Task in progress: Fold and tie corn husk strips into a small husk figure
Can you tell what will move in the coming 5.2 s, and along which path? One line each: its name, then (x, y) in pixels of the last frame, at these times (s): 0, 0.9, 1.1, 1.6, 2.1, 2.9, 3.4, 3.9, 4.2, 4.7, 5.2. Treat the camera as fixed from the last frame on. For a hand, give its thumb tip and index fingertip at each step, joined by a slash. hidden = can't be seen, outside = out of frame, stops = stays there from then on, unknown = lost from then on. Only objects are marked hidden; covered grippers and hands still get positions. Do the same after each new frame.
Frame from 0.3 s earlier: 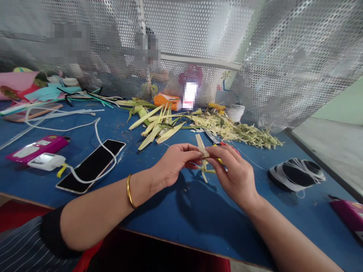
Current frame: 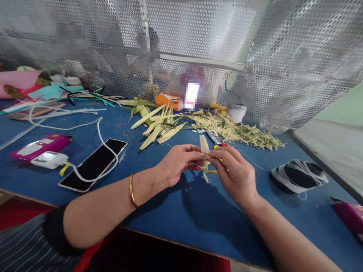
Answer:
pale wide corn husk strip: (205, 147) (209, 153) (209, 153) (205, 149) (206, 150) (210, 152) (206, 151) (206, 153) (204, 154) (205, 154) (209, 156)
right hand: (212, 158)/(205, 157) (212, 155)/(212, 159) (211, 156)/(212, 160) (212, 157)/(211, 150) (212, 157)/(210, 159) (212, 155)/(215, 145) (213, 157)/(210, 156) (212, 156)/(209, 158) (211, 157)/(207, 161) (210, 158)/(210, 162) (211, 156)/(213, 154)

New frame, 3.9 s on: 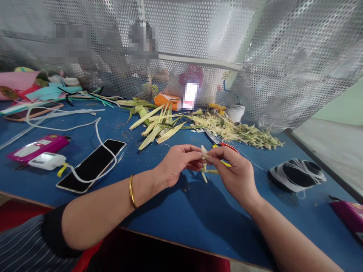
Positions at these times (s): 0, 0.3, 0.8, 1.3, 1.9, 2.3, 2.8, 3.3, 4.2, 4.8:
pale wide corn husk strip: (204, 153) (203, 154) (204, 154) (207, 156) (206, 157) (206, 154) (205, 156) (207, 157) (196, 150) hidden
small corn husk figure: (204, 173) (204, 173) (204, 173) (204, 173) (204, 173) (204, 173) (204, 173) (204, 173) (202, 170) (212, 151)
left hand: (207, 155)/(204, 155) (208, 154)/(204, 157) (208, 155)/(203, 153) (207, 156)/(207, 155) (207, 160)/(208, 158) (207, 155)/(205, 156) (208, 153)/(206, 156) (209, 159)/(209, 157) (198, 148)/(198, 148) (209, 149)/(207, 152)
right hand: (210, 156)/(208, 158) (209, 157)/(206, 161) (209, 158)/(208, 161) (209, 156)/(211, 154) (209, 155)/(210, 160) (209, 158)/(207, 155) (209, 157)/(209, 160) (210, 155)/(209, 156) (205, 168)/(207, 172) (216, 150)/(218, 153)

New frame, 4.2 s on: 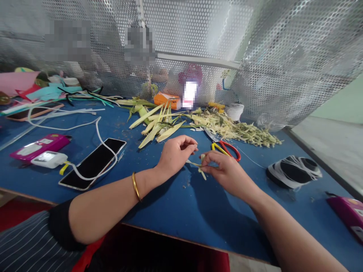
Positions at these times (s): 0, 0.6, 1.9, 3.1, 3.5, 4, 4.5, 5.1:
small corn husk figure: (200, 167) (210, 148) (206, 152) (202, 151) (205, 154) (206, 153) (205, 156) (205, 157)
left hand: (197, 145)/(197, 145) (207, 147)/(206, 150) (212, 155)/(212, 150) (206, 149)/(206, 150) (208, 154)/(208, 155) (212, 157)/(209, 155) (213, 159)/(206, 153) (211, 157)/(205, 156)
right hand: (204, 165)/(206, 169) (215, 147)/(216, 150) (211, 151)/(213, 157) (207, 159)/(199, 161) (209, 154)/(210, 159) (209, 151)/(214, 155) (210, 153)/(211, 153) (208, 153)/(209, 155)

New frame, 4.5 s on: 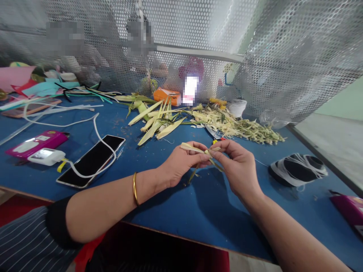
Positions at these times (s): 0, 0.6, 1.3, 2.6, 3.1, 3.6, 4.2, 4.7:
small corn husk figure: (206, 153) (206, 155) (203, 155) (205, 156) (201, 155) stops
left hand: (214, 156)/(207, 151) (212, 155)/(206, 154) (210, 154)/(206, 154) (213, 155)/(209, 157) (207, 154)/(203, 157) (205, 152)/(202, 156) (202, 152)/(202, 157) (204, 154)/(203, 159)
right hand: (211, 150)/(212, 151) (209, 151)/(211, 153) (210, 150)/(209, 151) (211, 151)/(212, 150) (217, 146)/(215, 144) (248, 152)/(246, 154) (248, 149)/(246, 154) (269, 144)/(291, 146)

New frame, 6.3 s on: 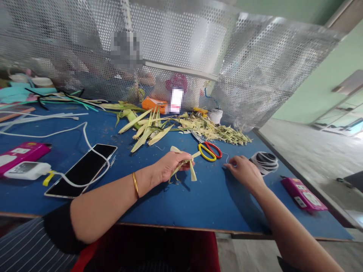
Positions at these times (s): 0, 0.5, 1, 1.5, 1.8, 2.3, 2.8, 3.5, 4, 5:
small corn husk figure: (190, 159) (192, 161) (194, 164) (194, 175) (193, 168) (188, 158) (186, 156) (188, 157) (183, 151) (183, 150)
red and yellow handled scissors: (205, 147) (205, 147) (205, 147) (205, 147) (205, 147) (204, 146) (240, 172) (240, 188) (221, 167) (230, 169)
length of white thread: hidden (230, 156) (227, 166) (223, 170) (206, 168) (206, 161) (203, 158) (204, 159) (193, 153) (192, 149)
left hand: (194, 157)/(193, 161) (195, 159)/(195, 163) (199, 161)/(197, 164) (200, 173)/(201, 177) (198, 165)/(198, 169) (191, 156)/(191, 158) (189, 153)/(190, 156) (189, 153)/(191, 156) (185, 148)/(186, 151) (189, 146)/(186, 149)
right hand: (227, 163)/(230, 164) (235, 161)/(234, 164) (224, 171)/(224, 175) (207, 174)/(202, 178) (206, 162)/(203, 164) (210, 150)/(208, 143) (242, 173)/(230, 166) (239, 177)/(229, 185) (219, 168)/(223, 166) (195, 147)/(199, 154)

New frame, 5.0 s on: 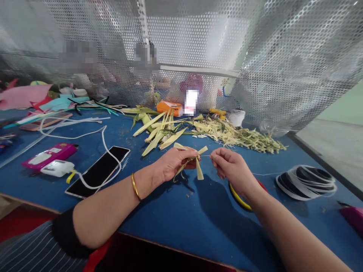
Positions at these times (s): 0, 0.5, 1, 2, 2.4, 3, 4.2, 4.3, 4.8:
small corn husk figure: (196, 156) (198, 160) (207, 170) (197, 151) (201, 160) (203, 158) (199, 161) (202, 168) (201, 155)
length of white thread: (206, 156) (206, 160) (223, 180) (203, 158) (207, 162) (209, 164) (204, 161) (207, 164) (206, 161)
left hand: (202, 153)/(199, 156) (204, 161)/(202, 162) (211, 174)/(210, 172) (198, 152)/(199, 152) (201, 163)/(205, 162) (205, 161)/(206, 159) (199, 165)/(200, 163) (202, 172)/(203, 170) (203, 158)/(204, 155)
right hand: (209, 154)/(214, 162) (215, 157)/(211, 162) (206, 163)/(209, 169) (213, 164)/(205, 166) (214, 160)/(208, 165) (207, 161)/(207, 167) (209, 160)/(208, 167) (212, 157)/(211, 163) (207, 161)/(209, 161)

